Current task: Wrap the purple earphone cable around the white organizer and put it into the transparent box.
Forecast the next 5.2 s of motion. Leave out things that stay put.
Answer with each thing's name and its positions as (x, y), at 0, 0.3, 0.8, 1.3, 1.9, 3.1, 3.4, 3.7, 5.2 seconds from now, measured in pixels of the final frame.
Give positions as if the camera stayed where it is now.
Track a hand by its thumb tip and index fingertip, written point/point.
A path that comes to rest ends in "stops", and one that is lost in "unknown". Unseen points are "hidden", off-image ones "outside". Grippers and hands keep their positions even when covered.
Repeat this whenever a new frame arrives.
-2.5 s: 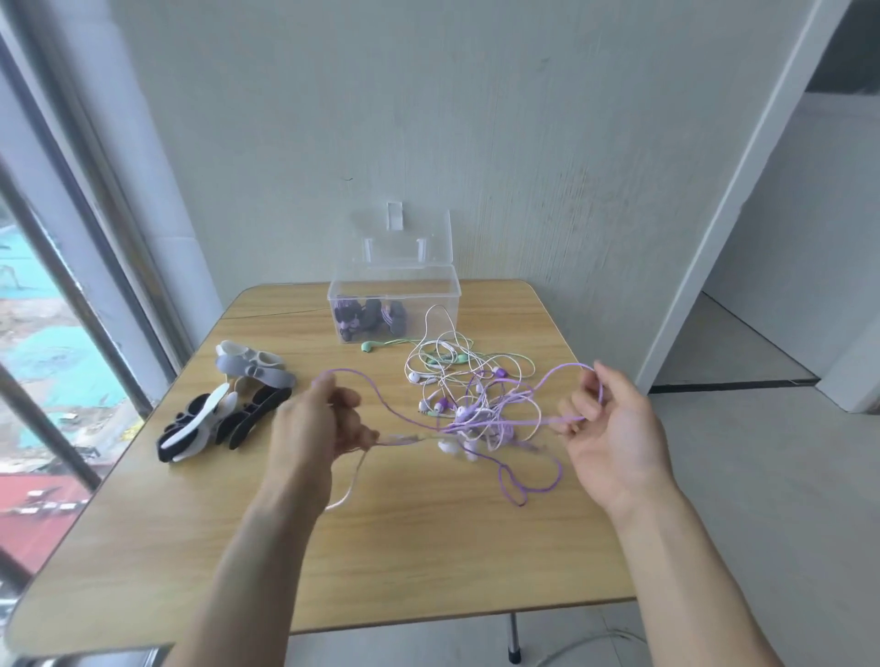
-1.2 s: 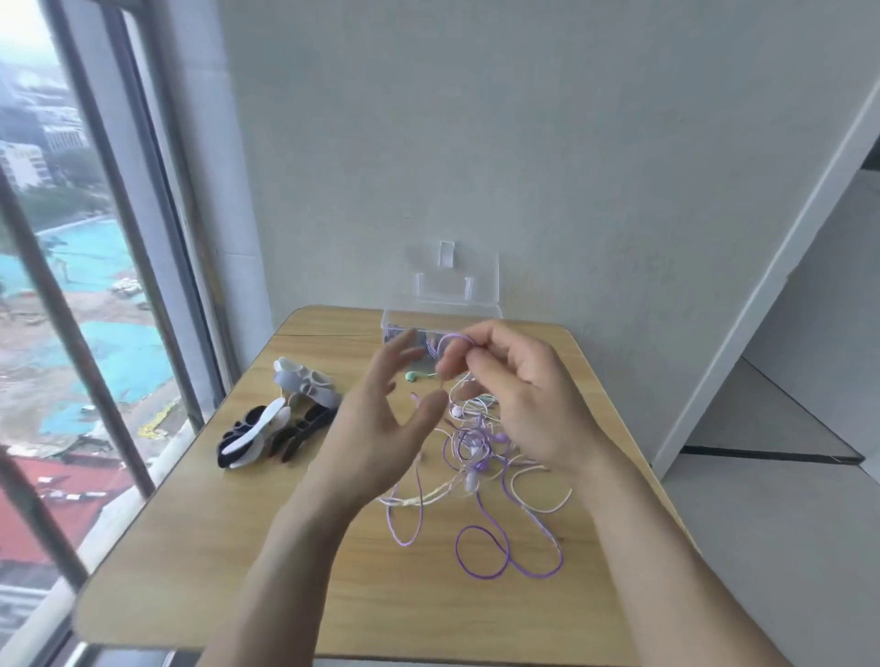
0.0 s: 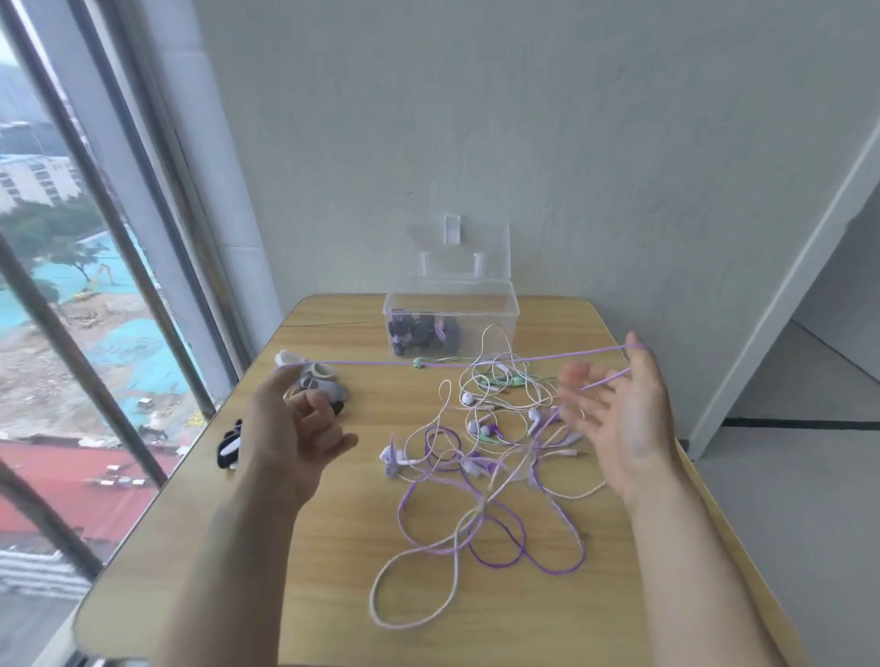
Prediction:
light purple earphones: (474, 413) (501, 451) (528, 475) (383, 490) (355, 401) (351, 456) (416, 477) (414, 485) (449, 507)
white earphones: (461, 516) (459, 541) (459, 541) (431, 530) (481, 418) (430, 494) (451, 516) (460, 518) (459, 541)
left hand: (305, 367)/(319, 402) (365, 405)/(363, 413) (486, 437)/(500, 448) (340, 389)/(354, 401) (229, 392)/(250, 386) (350, 388)/(362, 385) (462, 434)/(454, 446) (435, 426)/(435, 469) (486, 439)/(465, 451)
right hand: (622, 335)/(567, 369) (588, 328)/(524, 367) (482, 400)/(464, 399) (475, 483)/(474, 460) (590, 388)/(584, 389) (467, 423)/(479, 410) (440, 427)/(424, 426) (442, 422)/(460, 405) (456, 442)/(459, 431)

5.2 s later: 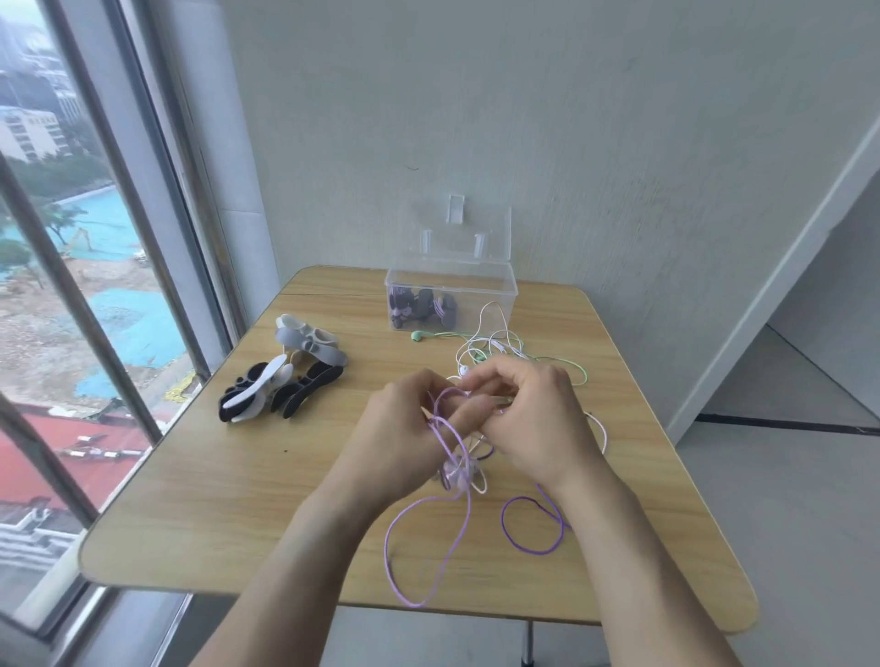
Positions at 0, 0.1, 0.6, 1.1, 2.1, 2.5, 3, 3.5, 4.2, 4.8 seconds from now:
light purple earphones: (447, 461) (447, 462) (393, 416) (385, 396) (453, 453) (458, 450) (448, 451) (477, 452) (456, 431) (497, 443)
white earphones: (467, 470) (467, 469) (463, 425) (467, 413) (490, 465) (498, 468) (499, 472) (512, 473) (467, 504) (467, 504)
left hand: (486, 398)/(464, 410) (463, 394)/(462, 422) (364, 329)/(392, 354) (331, 334)/(364, 351) (462, 377)/(464, 413) (462, 380)/(458, 419) (451, 373)/(445, 416) (482, 400)/(475, 439) (395, 358)/(412, 378) (315, 371)/(313, 374)
right hand: (456, 403)/(460, 392) (460, 406)/(461, 400) (497, 440)/(484, 437) (538, 395)/(526, 395) (480, 415)/(479, 409) (500, 403)/(505, 404) (500, 404)/(515, 405) (504, 398)/(522, 396) (602, 336)/(615, 342) (714, 384)/(698, 368)

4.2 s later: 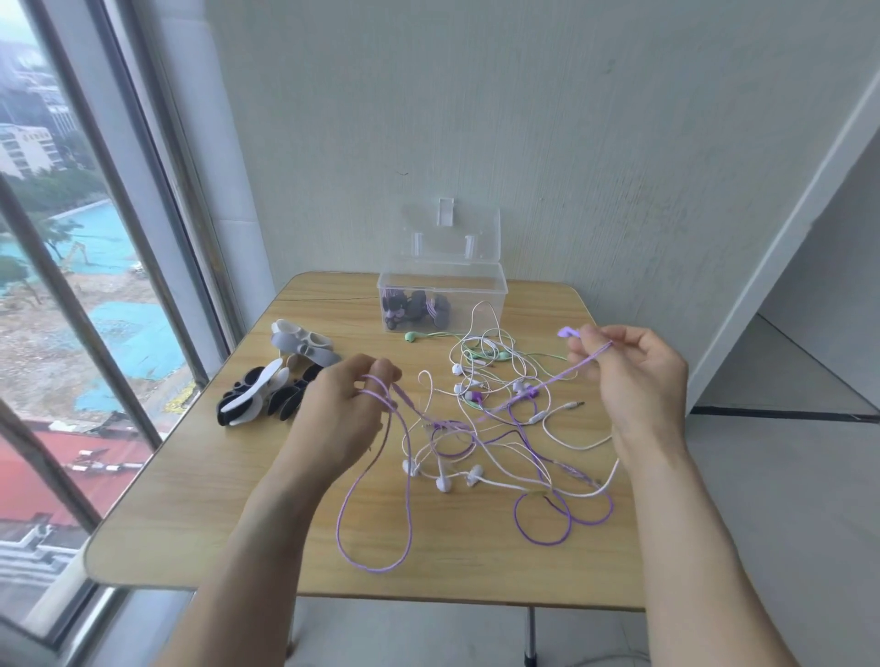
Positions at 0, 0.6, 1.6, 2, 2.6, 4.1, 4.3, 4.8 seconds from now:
light purple earphones: (447, 426) (487, 437) (432, 446) (458, 433) (426, 464) (450, 428) (429, 439) (494, 454)
left hand: (386, 357)/(403, 376) (309, 373)/(308, 376) (406, 420)/(416, 374) (367, 344)/(379, 387) (410, 368)/(406, 426) (349, 328)/(363, 308) (373, 334)/(387, 320) (498, 389)/(524, 385)
right hand: (586, 329)/(598, 335) (694, 373)/(680, 358) (438, 371)/(418, 404) (511, 350)/(508, 357) (433, 424)/(421, 360) (476, 425)/(485, 440) (452, 468)/(457, 479) (489, 466)/(489, 472)

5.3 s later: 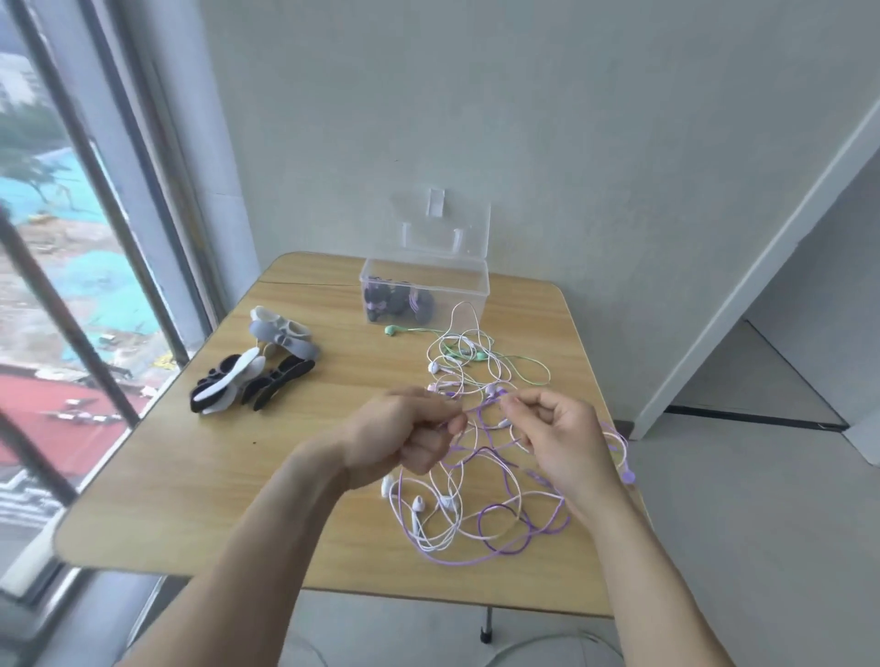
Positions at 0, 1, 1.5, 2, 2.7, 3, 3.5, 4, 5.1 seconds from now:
light purple earphones: (474, 419) (437, 479) (439, 446) (411, 462) (405, 455) (439, 469) (429, 438) (411, 440) (430, 446)
left hand: (456, 401)/(450, 425) (421, 488)/(421, 511) (394, 382)/(410, 389) (386, 368)/(405, 386) (398, 406)/(416, 412) (446, 461)/(456, 485) (399, 417)/(384, 430) (387, 388)/(411, 380) (428, 422)/(417, 472)
right hand: (503, 398)/(499, 409) (447, 449)/(456, 473) (512, 404)/(490, 419) (420, 477)/(417, 507) (418, 466)/(409, 487) (448, 451)/(456, 480) (444, 462)/(429, 479) (416, 480)/(410, 498) (421, 440)/(411, 454)

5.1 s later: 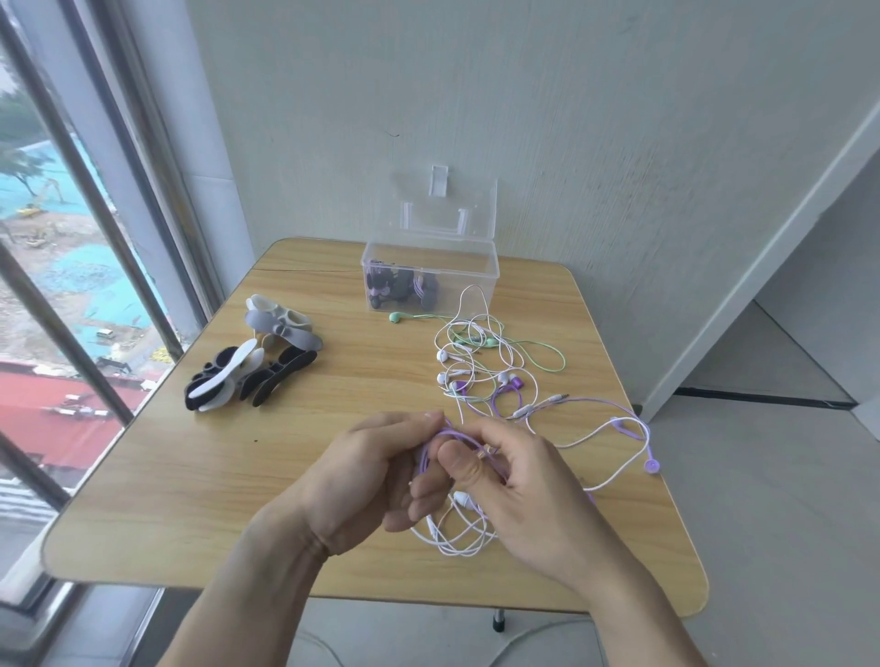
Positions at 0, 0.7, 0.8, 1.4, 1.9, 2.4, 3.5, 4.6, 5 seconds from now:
light purple earphones: (451, 443) (446, 435) (446, 434) (431, 453) (372, 410) (448, 434) (382, 408) (390, 399) (418, 433)
left hand: (447, 416)/(438, 473) (443, 416)/(434, 468) (438, 421)/(432, 469) (429, 422)/(386, 447) (353, 370)/(381, 372) (427, 402)/(404, 471) (379, 399)/(406, 402) (396, 389)/(415, 382) (436, 425)/(413, 448)
right hand: (442, 437)/(430, 451) (446, 433)/(440, 465) (447, 432)/(440, 464) (449, 428)/(455, 468) (407, 481)/(391, 504) (451, 435)/(449, 447) (378, 498)/(381, 540) (403, 468)/(397, 497) (434, 456)/(444, 459)

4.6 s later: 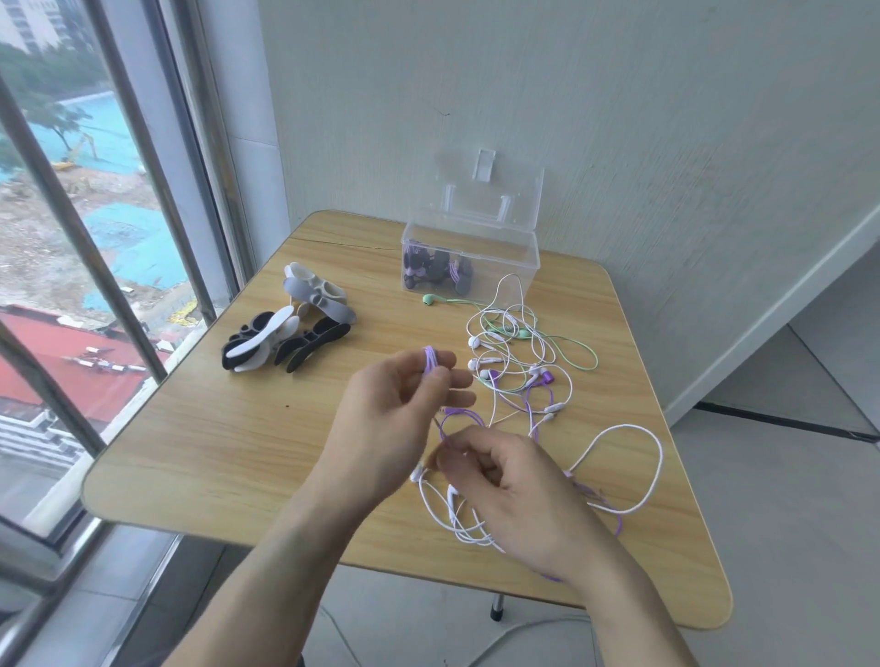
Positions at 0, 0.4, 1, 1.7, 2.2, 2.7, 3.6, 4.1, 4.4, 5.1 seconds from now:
light purple earphones: (433, 378) (458, 415) (494, 421) (444, 431) (432, 475) (441, 390) (481, 437) (459, 449) (462, 433) (465, 444)
left hand: (440, 368)/(458, 363) (477, 409)/(450, 429) (491, 422)/(455, 460) (457, 393)/(416, 439) (462, 429)/(400, 480) (430, 355)/(447, 387) (462, 402)/(471, 448) (480, 443)/(471, 464) (488, 460)/(501, 466) (478, 413)/(485, 421)
right hand: (442, 447)/(432, 476) (472, 439)/(482, 444) (521, 415)/(527, 413) (468, 449)/(467, 370) (460, 450)/(430, 428) (475, 417)/(461, 431) (468, 428)/(464, 428) (463, 418)/(451, 410) (481, 405)/(453, 415) (476, 393)/(468, 414)

